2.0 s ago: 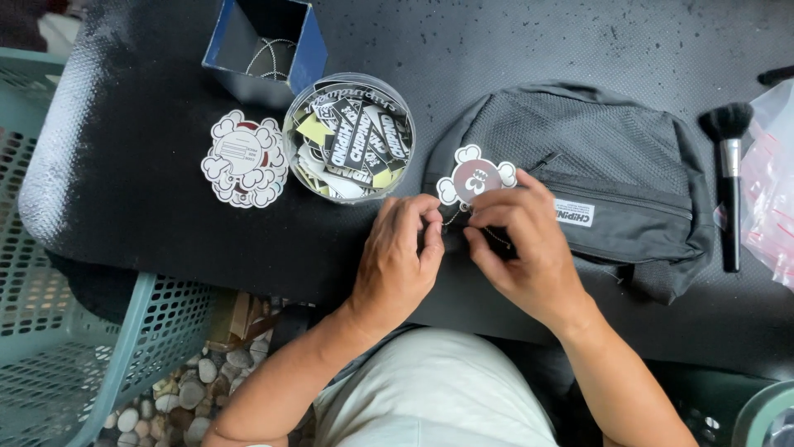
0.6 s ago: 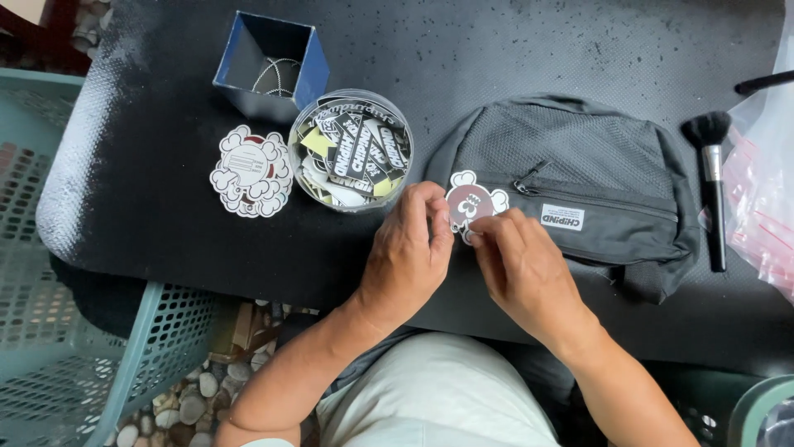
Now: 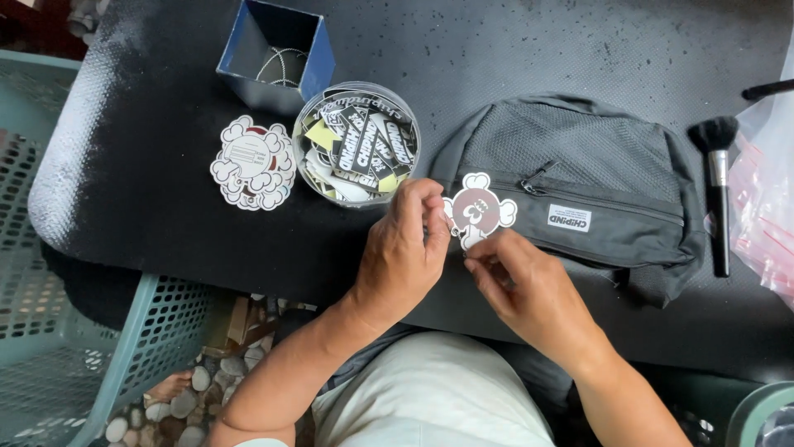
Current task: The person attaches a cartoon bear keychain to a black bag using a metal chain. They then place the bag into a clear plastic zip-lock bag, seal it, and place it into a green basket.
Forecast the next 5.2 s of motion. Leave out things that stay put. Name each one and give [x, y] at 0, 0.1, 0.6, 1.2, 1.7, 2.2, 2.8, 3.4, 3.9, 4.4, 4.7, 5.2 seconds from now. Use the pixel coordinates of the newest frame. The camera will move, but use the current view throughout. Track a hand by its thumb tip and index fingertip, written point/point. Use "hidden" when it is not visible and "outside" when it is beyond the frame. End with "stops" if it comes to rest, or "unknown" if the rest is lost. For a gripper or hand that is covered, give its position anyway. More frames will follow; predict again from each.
brown and white cartoon keychain tag with metal chain: [476, 211] [475, 211] [472, 204] [472, 198] stops
left hand: [436, 207]/[437, 187] [437, 207]/[438, 186] [439, 205]/[442, 188] [461, 209]/[466, 194] [461, 214]/[465, 204] [465, 212]/[459, 212] [470, 209]/[465, 208] [476, 209]/[473, 206] [476, 210]/[473, 211] [471, 208]/[470, 203] [473, 217]/[470, 212] [470, 212]/[465, 209]
right hand: [471, 266]/[471, 255] [469, 271]/[469, 263] [489, 228]/[486, 218] [461, 221]/[460, 219] [470, 215]/[470, 211] [494, 212]/[490, 199] [494, 205]/[497, 179] [492, 208]/[514, 161] [489, 208]/[496, 177] [488, 207]/[492, 189] [482, 202]/[482, 187] [486, 209]/[481, 194]

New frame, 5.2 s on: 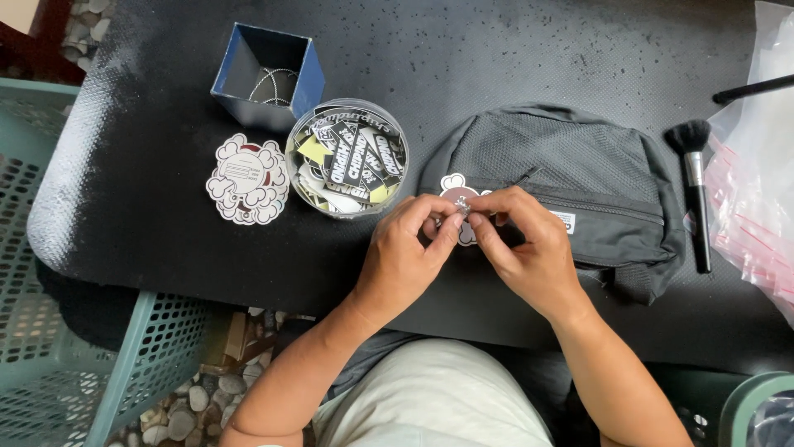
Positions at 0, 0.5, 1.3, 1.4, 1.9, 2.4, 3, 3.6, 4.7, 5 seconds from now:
left hand: [459, 219]/[453, 216] [456, 221]/[452, 214] [442, 212]/[455, 203] [440, 212]/[451, 205] [445, 212]/[451, 211] [445, 210]/[450, 211] [444, 210]/[451, 211] [439, 213]/[441, 213] [442, 218]/[438, 216] [443, 223]/[441, 220]
right hand: [474, 215]/[467, 201] [459, 231]/[462, 204] [453, 230]/[454, 189] [456, 230]/[453, 191] [453, 225]/[444, 214] [450, 220]/[455, 217] [450, 219]/[440, 187] [448, 219]/[446, 198] [463, 219]/[462, 205] [462, 224]/[459, 212]

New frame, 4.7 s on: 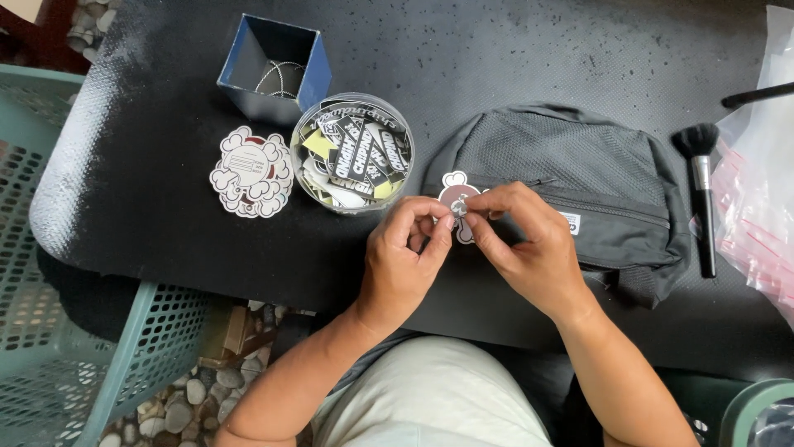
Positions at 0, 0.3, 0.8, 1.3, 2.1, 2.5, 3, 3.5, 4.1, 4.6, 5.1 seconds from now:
left hand: [448, 215]/[444, 213] [449, 221]/[447, 217] [450, 231]/[444, 213] [450, 225]/[453, 219] [446, 229]/[449, 221] [453, 225]/[454, 211] [455, 228]/[460, 221] [449, 230]/[449, 224] [451, 232]/[455, 222] [446, 230]/[454, 219] [443, 225]/[447, 213]
right hand: [469, 217]/[468, 202] [468, 221]/[465, 209] [454, 216]/[455, 210] [461, 228]/[463, 216] [450, 220]/[455, 196] [458, 222]/[463, 189] [461, 222]/[468, 181] [465, 225]/[463, 194] [460, 229]/[458, 198] [458, 229]/[453, 217] [460, 222]/[449, 205]

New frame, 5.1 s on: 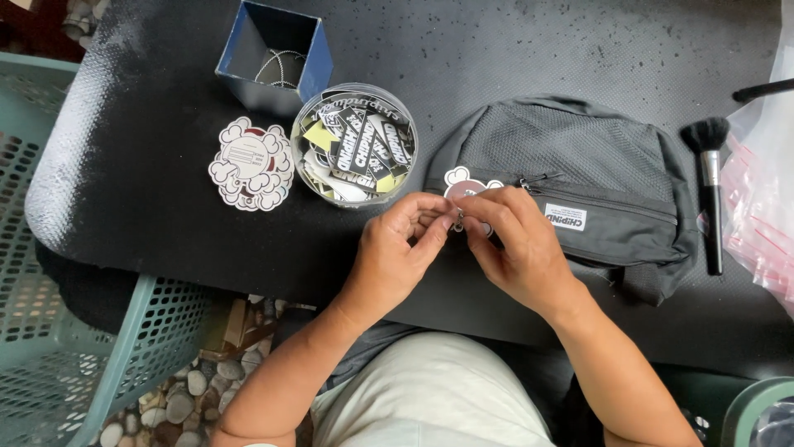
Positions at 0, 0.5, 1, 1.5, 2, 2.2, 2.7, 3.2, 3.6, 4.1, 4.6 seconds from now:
left hand: [447, 220]/[451, 207] [456, 224]/[458, 213] [459, 222]/[457, 215] [458, 225]/[459, 212] [453, 213]/[454, 211] [445, 212]/[445, 215] [439, 211]/[439, 217] [435, 213]/[439, 218] [448, 220]/[443, 217] [459, 223]/[454, 219] [463, 224]/[457, 206]
right hand: [465, 217]/[453, 200] [470, 218]/[466, 196] [469, 215]/[460, 211] [468, 215]/[460, 212] [465, 217]/[460, 211] [468, 217]/[462, 211] [474, 218]/[469, 214] [472, 219]/[467, 213] [463, 226]/[463, 209] [465, 224]/[468, 211] [461, 244]/[481, 177]

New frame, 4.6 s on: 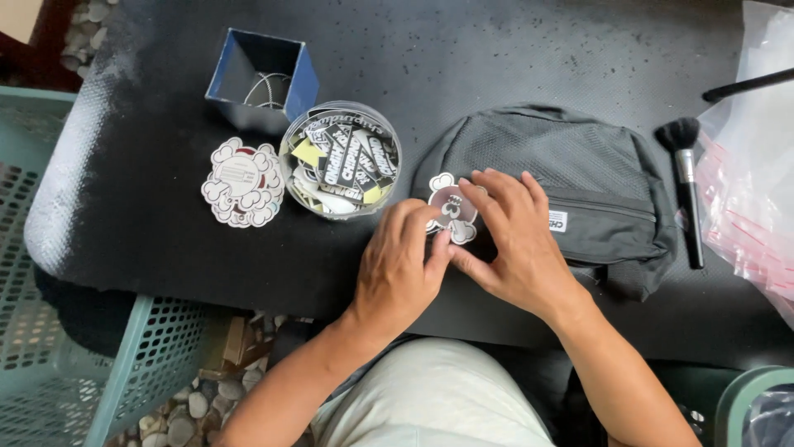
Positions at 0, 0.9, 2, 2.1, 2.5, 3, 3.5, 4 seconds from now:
brown and white cartoon keychain tag with metal chain: [452, 207] [465, 195] stops
left hand: [447, 230]/[440, 214] [448, 253]/[435, 219] [532, 210]/[514, 150] [530, 212]/[510, 151] [533, 215]/[505, 157] [539, 221]/[507, 155] [477, 258]/[465, 192] [449, 257]/[437, 208]
right hand: [447, 249]/[461, 185] [479, 235]/[488, 168] [511, 194]/[543, 142] [510, 193]/[540, 145] [511, 192]/[541, 148] [574, 183]/[566, 164] [683, 209]/[691, 202] [654, 196]/[682, 186]

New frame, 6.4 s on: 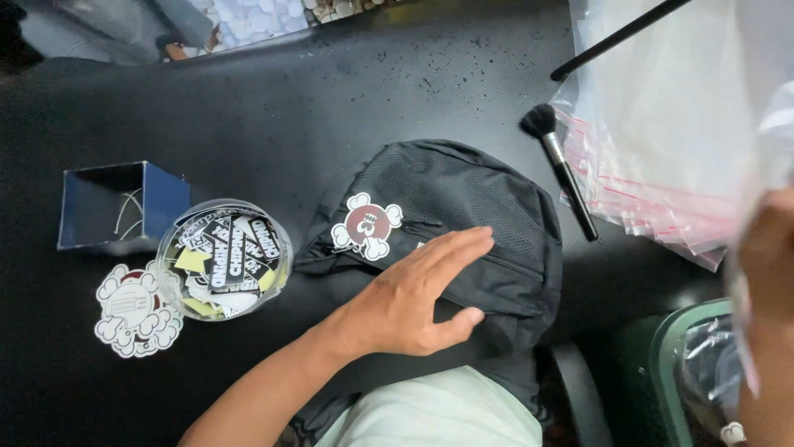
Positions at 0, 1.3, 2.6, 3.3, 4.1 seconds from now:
brown and white cartoon keychain tag with metal chain: [367, 226] [411, 220] [500, 261] [479, 261] [565, 351]
black zippered fabric bag: [440, 236] [504, 261] [580, 315] [553, 316] [647, 356]
clear plastic zip-lock bag: [763, 186] [410, 173] [393, 162] [394, 162] [397, 173]
left hand: [477, 316]/[491, 242] [340, 157]/[344, 141] [422, 264]/[418, 243] [420, 253]/[411, 253] [443, 261]/[421, 259]
right hand: [772, 200]/[770, 208] [572, 251]/[563, 216] [671, 387]/[655, 353] [587, 295]/[580, 275] [707, 355]/[694, 322]

